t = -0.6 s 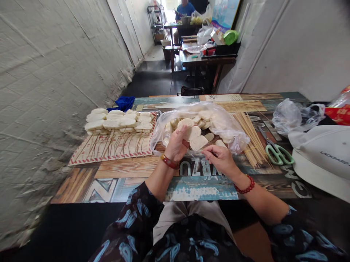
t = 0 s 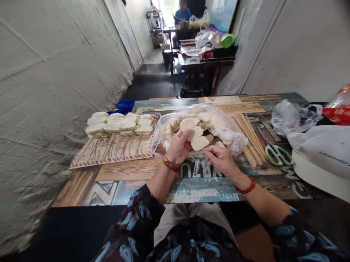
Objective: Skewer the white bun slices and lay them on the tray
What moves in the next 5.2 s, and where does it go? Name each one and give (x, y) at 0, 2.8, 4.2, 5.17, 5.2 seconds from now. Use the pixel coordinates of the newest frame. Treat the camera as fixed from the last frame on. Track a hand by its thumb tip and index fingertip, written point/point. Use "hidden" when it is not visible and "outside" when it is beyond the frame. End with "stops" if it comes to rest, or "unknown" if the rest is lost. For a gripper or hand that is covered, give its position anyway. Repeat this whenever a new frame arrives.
skewer loaded with white bun slices: (195, 134) (99, 120) stops
right hand: (203, 152)/(203, 156) (88, 157)/(85, 158) (262, 119)/(260, 119) (291, 76)/(289, 79) (285, 80)/(283, 83)

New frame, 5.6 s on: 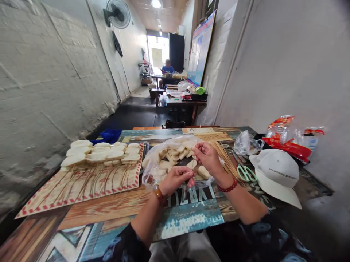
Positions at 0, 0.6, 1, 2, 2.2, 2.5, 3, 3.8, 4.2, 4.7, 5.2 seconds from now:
thin bamboo skewer: (196, 159) (185, 156) (196, 159) (223, 168) (224, 169) (220, 178) (197, 174) (196, 186) (197, 186) (195, 181) (192, 177)
large oval white bun slice: hidden hidden hidden (195, 152) (192, 154) (186, 157) (175, 156) (175, 158) (176, 158) (179, 159) (180, 159)
clear plastic bag of bun slices: (176, 159) (176, 159) (186, 155) (189, 155) stops
left hand: (196, 174)/(196, 181) (176, 154)/(175, 154) (180, 140)/(178, 133) (199, 151)/(198, 149) (197, 155)/(192, 153) (185, 155)/(183, 152) (174, 154)/(174, 154) (173, 155)/(174, 155) (175, 155)/(176, 155) (179, 155)/(180, 155) (178, 156)/(181, 152)
right hand: (192, 147)/(195, 150) (194, 162)/(185, 158) (206, 144)/(201, 139) (214, 154)/(211, 153) (217, 152)/(214, 152) (209, 159)/(205, 157) (190, 170)/(189, 173) (189, 178)/(185, 179) (188, 177)/(184, 177) stops

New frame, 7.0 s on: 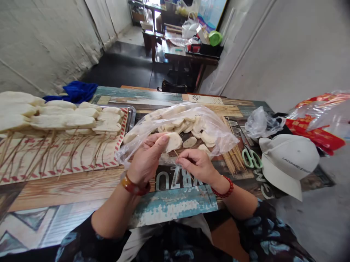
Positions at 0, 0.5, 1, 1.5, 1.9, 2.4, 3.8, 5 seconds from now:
thin bamboo skewer: (182, 161) (185, 159) (225, 137) (228, 131) (232, 132) (233, 130) (199, 157) (191, 168)
large oval white bun slice: (171, 143) (176, 144) (223, 116) (230, 111) (233, 112) (234, 110) (184, 142) (175, 152)
rounded white bun slice: hidden hidden hidden hidden (195, 144) hidden (164, 136) (159, 140)
left hand: (169, 136)/(172, 135) (165, 133)/(175, 132) (187, 139)/(186, 137) (204, 152)/(204, 151) (197, 142)/(190, 139) (201, 138)/(197, 139) (172, 137)/(169, 128) (162, 136)/(166, 137)
right hand: (177, 160)/(177, 166) (183, 158)/(178, 162) (223, 133)/(219, 136) (228, 127)/(222, 130) (230, 128)/(225, 131) (231, 126)/(225, 129) (195, 154)/(190, 157) (185, 162)/(182, 167)

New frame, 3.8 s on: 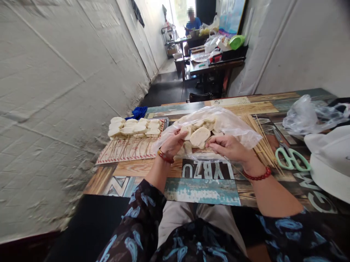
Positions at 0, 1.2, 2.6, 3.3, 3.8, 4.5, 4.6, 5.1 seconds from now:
thin bamboo skewer: (213, 148) (207, 157) (207, 157) (204, 154) (205, 153) (209, 154) (209, 154) (207, 153)
large oval white bun slice: (200, 136) (194, 145) (195, 145) (194, 144) (197, 145) (204, 147) (205, 147) (201, 147)
left hand: (190, 132)/(189, 126) (183, 131)/(187, 133) (186, 133)/(188, 133) (186, 133)/(188, 134) (183, 133)/(187, 129) (182, 137)/(193, 135) stops
right hand: (209, 145)/(206, 148) (202, 152)/(200, 157) (202, 152)/(200, 157) (201, 151)/(200, 155) (201, 150)/(201, 156) (204, 152)/(207, 160) (203, 153)/(209, 161) (201, 155)/(204, 160)

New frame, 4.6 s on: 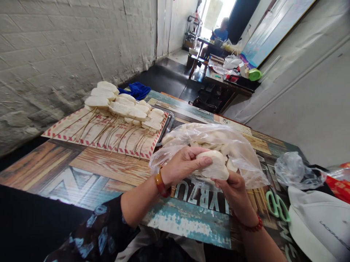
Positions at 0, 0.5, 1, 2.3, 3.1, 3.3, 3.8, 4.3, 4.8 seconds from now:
thin bamboo skewer: (219, 181) (217, 179) (215, 177) (212, 176) (251, 172) hidden hidden hidden hidden
large oval white bun slice: (216, 171) (211, 169) (210, 165) (206, 164) (250, 155) (246, 157) (247, 157) (219, 167) (213, 168)
rounded white bun slice: (211, 159) (209, 156) (206, 153) (203, 152) (249, 141) (245, 142) (244, 143) (211, 155) (205, 157)
small white bun slice: hidden hidden hidden hidden (210, 159) (207, 159) (217, 161) (202, 140) (196, 141)
left hand: (215, 161)/(220, 159) (213, 156)/(216, 156) (210, 153)/(214, 152) (208, 147)/(211, 150) (208, 155)/(207, 152) (208, 158)/(203, 156) (219, 163)/(214, 153) (205, 138)/(202, 134) (201, 137)/(199, 135)
right hand: (214, 178)/(216, 188) (210, 179)/(210, 185) (213, 176)/(208, 179) (210, 174)/(208, 179) (250, 164)/(244, 165) (249, 167)/(239, 166) (249, 169)/(238, 168) (224, 177)/(224, 185) (216, 178)/(216, 183)

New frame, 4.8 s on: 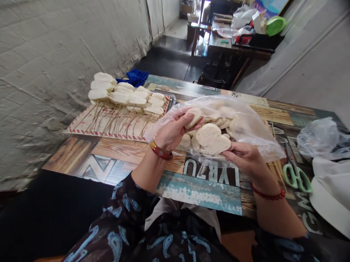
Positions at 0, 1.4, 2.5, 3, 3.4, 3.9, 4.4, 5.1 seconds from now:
large oval white bun slice: (218, 145) (214, 144) (214, 146) (218, 146) (217, 146) (216, 143) (207, 135) (207, 137)
rounded white bun slice: (208, 135) (206, 134) (210, 137) (216, 138) (215, 139) (210, 133) (202, 125) (201, 127)
small white bun slice: (193, 118) (198, 121) (201, 126) (205, 127) (205, 128) (207, 120) (195, 116) (194, 117)
left hand: (198, 113)/(198, 111) (202, 120)/(204, 120) (208, 127)/(211, 125) (209, 127)/(215, 123) (209, 128)/(216, 126) (206, 121)/(212, 117) (206, 123)/(202, 118) (199, 114)/(200, 114)
right hand: (220, 153)/(221, 159) (218, 152)/(220, 160) (215, 151)/(218, 159) (218, 151)/(222, 158) (217, 152)/(221, 161) (216, 149)/(217, 154) (215, 149)/(213, 153) (214, 149)/(213, 155)

